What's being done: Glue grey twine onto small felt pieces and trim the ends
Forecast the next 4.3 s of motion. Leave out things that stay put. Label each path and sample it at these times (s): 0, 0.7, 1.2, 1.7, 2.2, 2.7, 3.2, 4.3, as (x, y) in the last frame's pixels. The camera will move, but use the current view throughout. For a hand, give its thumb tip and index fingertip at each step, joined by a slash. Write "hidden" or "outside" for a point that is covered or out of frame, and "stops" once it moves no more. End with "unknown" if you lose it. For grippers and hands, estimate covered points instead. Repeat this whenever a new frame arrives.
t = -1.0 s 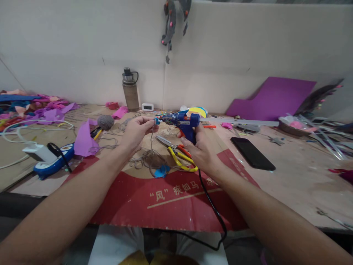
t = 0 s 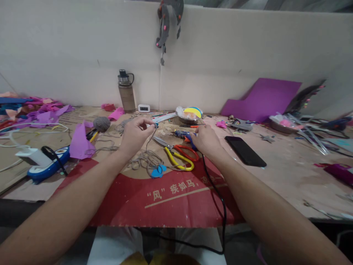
blue hot glue gun: (188, 137) (195, 139) stops
small blue felt piece: (156, 125) (158, 128) (160, 129) (160, 130) (160, 131) (162, 132) (161, 136) (161, 131)
left hand: (154, 126)/(155, 126) (159, 127)/(157, 126) (162, 127)/(160, 126) (162, 128)/(159, 129) (162, 129)/(159, 130) (161, 127)/(163, 130) (162, 134)/(162, 135) (161, 129)/(159, 131)
right hand: (190, 132)/(194, 134) (162, 129)/(164, 127) (164, 127)/(165, 132) (163, 129)/(165, 134) stops

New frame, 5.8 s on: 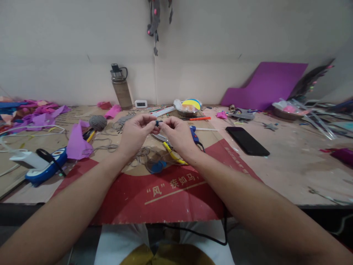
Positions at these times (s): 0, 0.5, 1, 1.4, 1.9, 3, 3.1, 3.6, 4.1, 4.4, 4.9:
blue hot glue gun: (193, 132) (193, 132) (193, 132) (193, 132) (193, 132) (193, 132) (193, 132) (183, 129) (186, 102) (169, 109) (165, 113)
small blue felt piece: (157, 123) (158, 124) (157, 121) (156, 121) (159, 120) (150, 116) (149, 115) (141, 113) (143, 114) stops
left hand: (157, 121)/(157, 120) (157, 121)/(156, 122) (154, 120)/(156, 120) (155, 120)/(156, 120) (159, 123)/(158, 120) (147, 115)/(145, 117) (145, 114)/(144, 116) (138, 111)/(138, 113) (139, 113)/(140, 115) stops
right hand: (160, 123)/(162, 128) (163, 121)/(162, 129) (160, 122)/(160, 132) (160, 122)/(161, 126) (161, 122)/(162, 126) (153, 137)/(154, 143) (152, 133)/(158, 141) (187, 136)/(186, 135) (183, 115)/(184, 110) (170, 125)/(167, 116) (166, 127)/(165, 117)

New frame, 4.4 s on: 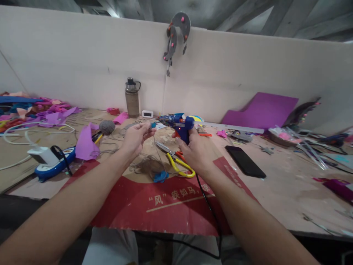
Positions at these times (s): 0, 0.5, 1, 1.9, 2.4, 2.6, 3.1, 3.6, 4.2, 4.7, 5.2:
blue hot glue gun: (182, 125) (177, 127) (177, 127) (177, 126) (177, 127) (177, 127) (189, 123) (191, 142) (195, 144) stops
small blue felt piece: (153, 125) (154, 126) (154, 126) (155, 126) (155, 127) (154, 127) (154, 125) (159, 127) (160, 129) stops
left hand: (150, 123)/(150, 126) (152, 124)/(151, 126) (151, 124)/(152, 126) (152, 124)/(152, 126) (152, 124)/(152, 126) (152, 124)/(151, 126) (151, 122)/(151, 125) (157, 126)/(157, 127) (159, 127)/(159, 128) (163, 128)/(162, 129) (162, 128)/(161, 129)
right hand: (178, 137)/(177, 130) (174, 139)/(174, 130) (175, 140)/(174, 130) (175, 139)/(173, 129) (174, 140)/(173, 129) (175, 140)/(173, 127) (184, 135)/(183, 130) (193, 141)/(196, 143) (163, 131)/(166, 131) (168, 129)/(168, 134) (165, 132)/(165, 137)

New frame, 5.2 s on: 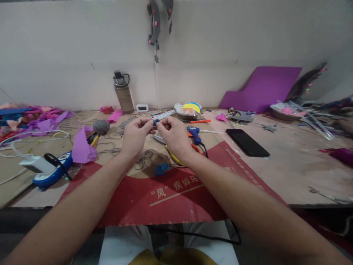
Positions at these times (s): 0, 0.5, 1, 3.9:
small blue felt piece: (156, 122) (157, 122) (157, 125) (169, 115)
length of grey twine: (147, 157) (148, 157) (147, 158) (150, 148)
left hand: (155, 121)/(154, 122) (156, 121)/(155, 122) (157, 122)/(156, 124) (166, 106)/(166, 107)
right hand: (158, 124)/(160, 130) (160, 123)/(161, 128) (159, 123)/(162, 128) (169, 115)/(171, 120)

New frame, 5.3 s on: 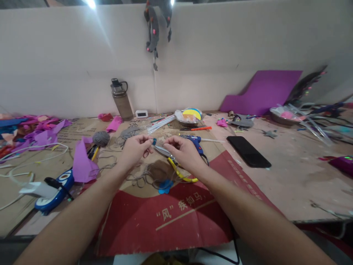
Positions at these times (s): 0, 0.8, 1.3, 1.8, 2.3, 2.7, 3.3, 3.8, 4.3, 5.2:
blue hot glue gun: (195, 141) (195, 141) (195, 141) (186, 138) (174, 132) (169, 135) (169, 136) (167, 137) (167, 137) (186, 125)
small blue felt piece: (154, 141) (117, 125) (126, 126) (130, 127) (143, 133) stops
length of grey twine: (148, 174) (144, 173) (147, 172) (144, 171) stops
left hand: (154, 139)/(153, 141) (117, 126)/(117, 126) (125, 124)/(123, 126) (129, 126)/(128, 127) (143, 131)/(142, 134) stops
right hand: (164, 145)/(164, 147) (176, 140)/(174, 144) (188, 133)/(190, 140) unknown

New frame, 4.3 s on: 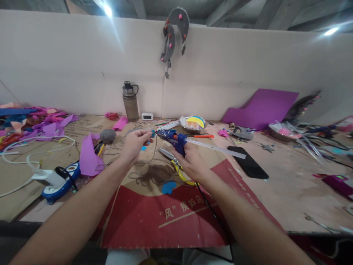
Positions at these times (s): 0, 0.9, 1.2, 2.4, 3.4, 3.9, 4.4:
blue hot glue gun: (175, 139) (193, 130) (198, 144) (201, 149) stops
small blue felt piece: (153, 134) (152, 134) (155, 136) (162, 142) (163, 147) (161, 143) (162, 142)
left hand: (154, 132)/(153, 135) (153, 132)/(151, 134) (156, 134)/(154, 135) (165, 140)/(162, 141) (165, 145)/(164, 144) (159, 143)/(159, 142) (161, 141)/(159, 141)
right hand: (172, 149)/(170, 143) (187, 140)/(188, 139) (196, 145)/(202, 148) (167, 138)/(167, 140) (166, 143)/(165, 143) (166, 144)/(165, 144) (166, 141)/(167, 145)

